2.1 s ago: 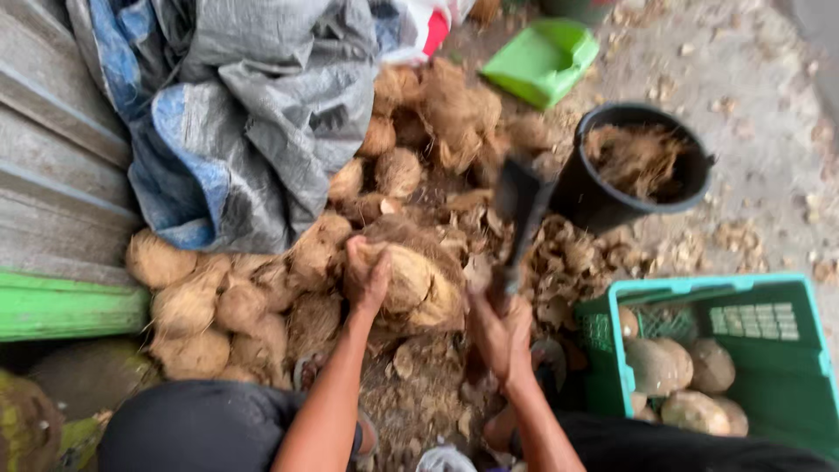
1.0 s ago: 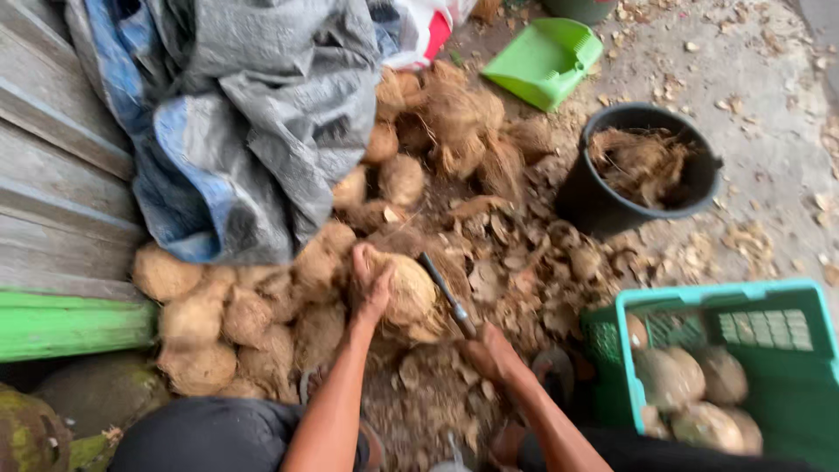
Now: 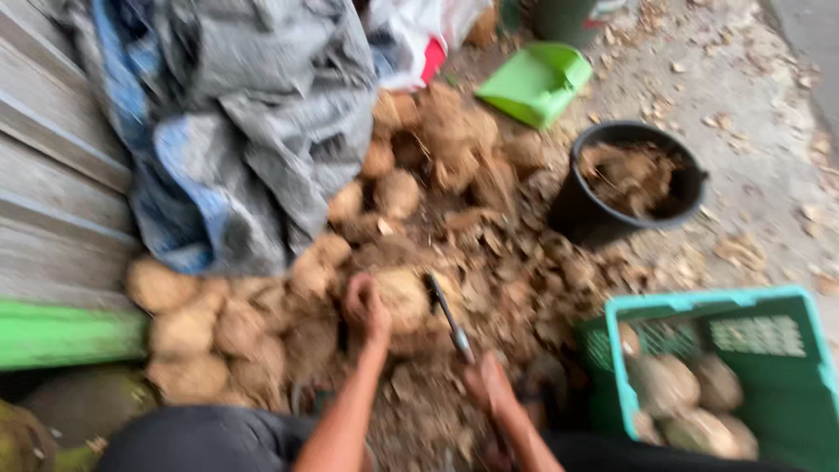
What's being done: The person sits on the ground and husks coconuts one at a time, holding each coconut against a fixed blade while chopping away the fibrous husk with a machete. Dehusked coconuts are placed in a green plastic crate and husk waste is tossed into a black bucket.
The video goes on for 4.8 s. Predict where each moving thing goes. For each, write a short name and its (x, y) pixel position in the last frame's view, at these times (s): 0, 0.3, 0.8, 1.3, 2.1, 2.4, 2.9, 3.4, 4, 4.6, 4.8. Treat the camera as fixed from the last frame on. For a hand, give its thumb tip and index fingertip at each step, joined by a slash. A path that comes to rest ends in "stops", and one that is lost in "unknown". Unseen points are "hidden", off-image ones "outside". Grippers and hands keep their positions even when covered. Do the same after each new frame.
machete with wooden handle: (460, 338) (505, 308) (481, 312) (508, 320) stops
pale tan coconut: (399, 299) (407, 299) (399, 295) (395, 305) (384, 323) (374, 321) (366, 321) (361, 323) (404, 318) (375, 315) (377, 312)
long pale husk strip: hidden hidden hidden (439, 301) (421, 339) (407, 339) (396, 369) (411, 374) (468, 369) (441, 379) (461, 377)
left hand: (371, 267)/(364, 262) (381, 273)/(382, 274) (376, 265)/(382, 266) (375, 277)/(381, 278) (395, 306)/(357, 284) (394, 301)/(345, 293) (389, 332)/(360, 289) (382, 313)/(347, 293) (424, 306)/(393, 288) (388, 297)/(364, 283) (394, 300)/(372, 283)
right hand: (454, 363)/(463, 373) (471, 335)/(479, 350) (471, 339)/(479, 349) (432, 303)/(459, 278) (407, 360)/(408, 357) (401, 352)/(405, 335) (385, 395)/(398, 371) (395, 388)/(403, 371) (463, 389)/(471, 361) (402, 404)/(405, 392) (424, 403)/(425, 395)

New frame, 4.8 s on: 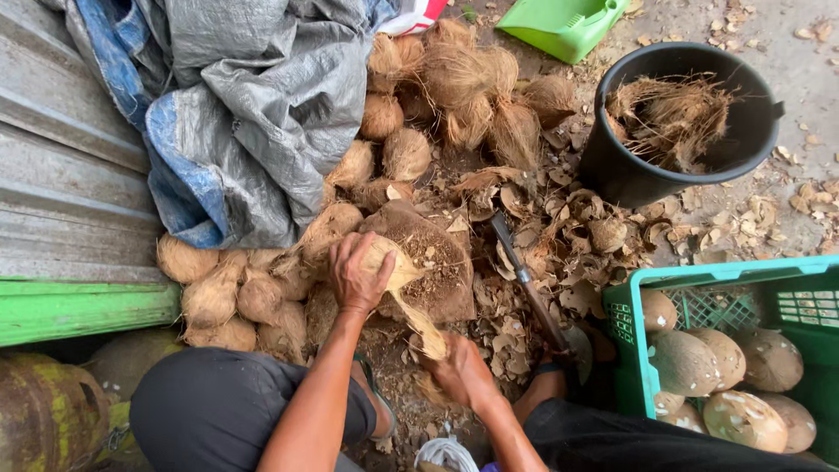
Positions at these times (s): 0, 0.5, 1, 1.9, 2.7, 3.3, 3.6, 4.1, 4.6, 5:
machete with wooden handle: (523, 277) (523, 277) (527, 269) (484, 320) (468, 319) (481, 309) (459, 317) (481, 313) (462, 327) (564, 299)
pale tan coconut: (378, 266) (382, 264) (390, 274) (415, 280) (414, 282) (412, 281) (408, 281) (401, 278) (402, 272) (411, 276)
long pale husk strip: (425, 330) (479, 296) (480, 339) (480, 339) (480, 339) (480, 339) (480, 339) (448, 338) (483, 340) (483, 340)
left hand: (394, 255)/(373, 237) (388, 255)/(371, 235) (405, 264)/(380, 248) (405, 256)/(397, 251) (410, 259)/(399, 252) (404, 264)/(393, 253) (398, 257)/(393, 249) (379, 252)/(384, 257) (374, 247)/(382, 266) (427, 271)/(400, 247)
right hand: (420, 357)/(424, 349) (501, 322)/(517, 288) (527, 312)/(543, 294) (472, 344)/(479, 355) (457, 336)/(467, 355) (461, 336)/(472, 356) (452, 344)/(467, 357) (468, 334)/(485, 354) (450, 356)/(467, 374) (536, 318)/(538, 335)

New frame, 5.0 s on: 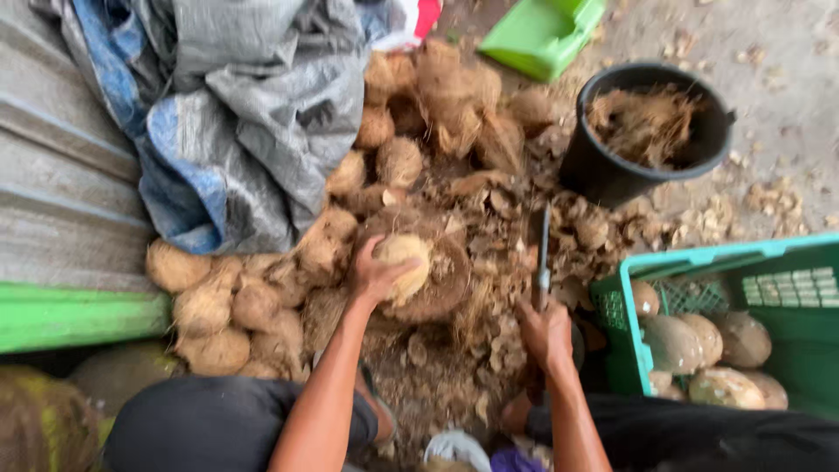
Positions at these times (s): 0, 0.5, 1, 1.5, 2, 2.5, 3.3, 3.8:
machete with wooden handle: (541, 281) (475, 283) (466, 291) (491, 286) (500, 294) (458, 306) stops
pale tan coconut: (399, 266) (420, 266) (403, 280) (405, 273) (407, 274) stops
left hand: (414, 259)/(387, 240) (393, 251)/(406, 246) (419, 286)/(390, 250) (391, 250)/(389, 252) (390, 250)/(393, 257) (393, 251)/(397, 257) stops
right hand: (517, 300)/(519, 317) (435, 314)/(457, 317) (452, 314)/(464, 315) (474, 312)/(475, 315) (475, 311)/(473, 320) (454, 320)/(448, 324) (455, 311)/(458, 321) (456, 317)/(458, 336)

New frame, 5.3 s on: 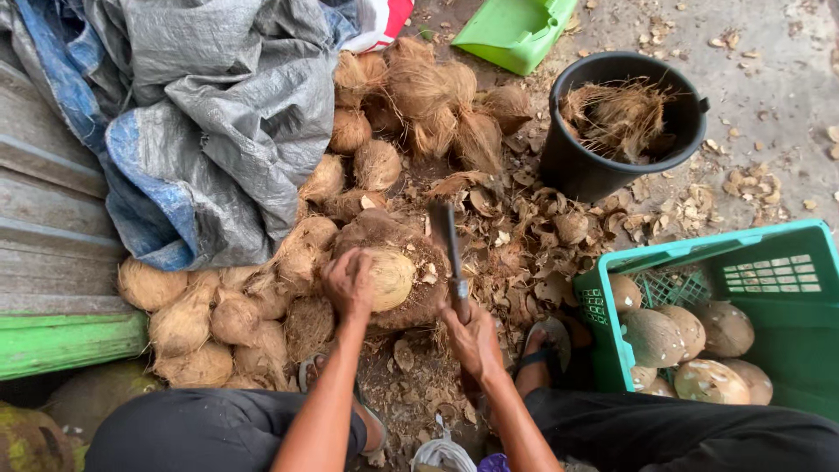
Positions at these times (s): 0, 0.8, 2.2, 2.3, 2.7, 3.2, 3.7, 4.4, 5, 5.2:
machete with wooden handle: (459, 288) (431, 304) (456, 292) (442, 306) (443, 298) (429, 301) (425, 303) (425, 305) (424, 309) (422, 313)
pale tan coconut: (383, 279) (382, 276) (384, 279) (385, 279) (378, 281) (369, 281) (360, 283) (303, 291) (300, 315) (300, 315)
left hand: (366, 253)/(361, 252) (363, 248)/(363, 250) (366, 256)/(362, 253) (366, 254)/(361, 251) (362, 257)/(352, 248) (391, 278)/(350, 248) (375, 298)/(342, 256) (332, 297)/(300, 267) (354, 278)/(337, 243) (370, 237)/(352, 201)
right hand: (444, 308)/(455, 329) (419, 321)/(426, 340) (435, 309)/(447, 332) (432, 316)/(437, 333) (431, 322)/(441, 338) (420, 321)/(427, 334) (411, 325)/(422, 340) (411, 324)/(418, 337) (409, 327)/(421, 341) (407, 329)/(423, 342)

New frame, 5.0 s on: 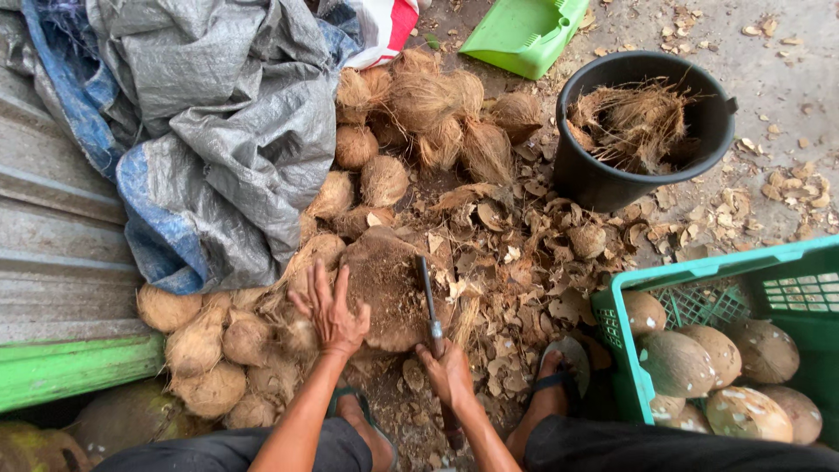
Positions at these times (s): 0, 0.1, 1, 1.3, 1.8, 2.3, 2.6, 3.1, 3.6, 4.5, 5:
machete with wooden handle: (435, 329) (434, 332) (434, 348) (434, 354) (544, 321) (472, 333) (485, 309) (488, 297) (447, 334) (452, 334) (445, 336)
brown hairy coconut: (423, 100) (423, 100) (428, 118) (400, 171) (386, 289) (392, 289) (392, 291) (396, 293) (387, 297) (385, 301) (383, 303)
left hand: (362, 298)/(343, 263) (378, 256)/(358, 220) (430, 154)/(414, 98) (413, 199)/(369, 159) (394, 311)/(355, 272) (374, 274)/(364, 269) (378, 275)/(366, 267) (380, 276)/(371, 267) (371, 272)/(360, 275) (383, 275)/(384, 277) (400, 281)/(375, 259)

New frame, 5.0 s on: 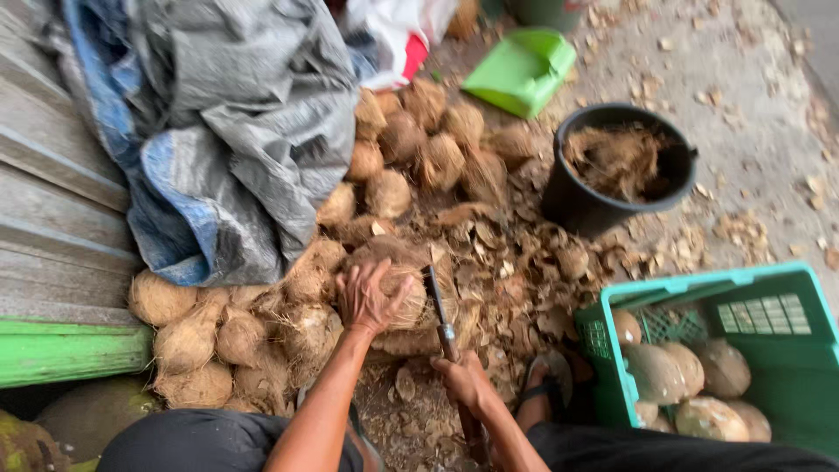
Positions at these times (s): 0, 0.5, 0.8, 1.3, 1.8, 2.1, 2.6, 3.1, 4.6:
machete with wooden handle: (446, 333) (451, 326) (470, 307) (452, 324) (501, 295) stops
brown hairy coconut: (395, 296) (388, 291) (385, 294) (381, 293) (383, 294) (381, 291) (385, 282) (383, 278) (384, 292)
brown husk fibre clump: hidden hidden (429, 269) (429, 269) (429, 269) (430, 267) (431, 285) (426, 381) (629, 160)
left hand: (410, 277)/(386, 256) (381, 269)/(368, 271) (378, 272)/(365, 283) (372, 270)/(356, 274) (372, 270)/(349, 272) (368, 264)/(346, 270) (411, 284)/(377, 259) (410, 269)/(377, 254) (377, 254)/(366, 265)
right hand: (436, 355)/(447, 369) (438, 347)/(445, 355) (440, 327)/(448, 347) (423, 343)/(427, 357) (478, 316)/(496, 318) (420, 304)/(415, 268) (422, 305)/(428, 314) (427, 385)/(436, 386) (478, 329)/(502, 306)

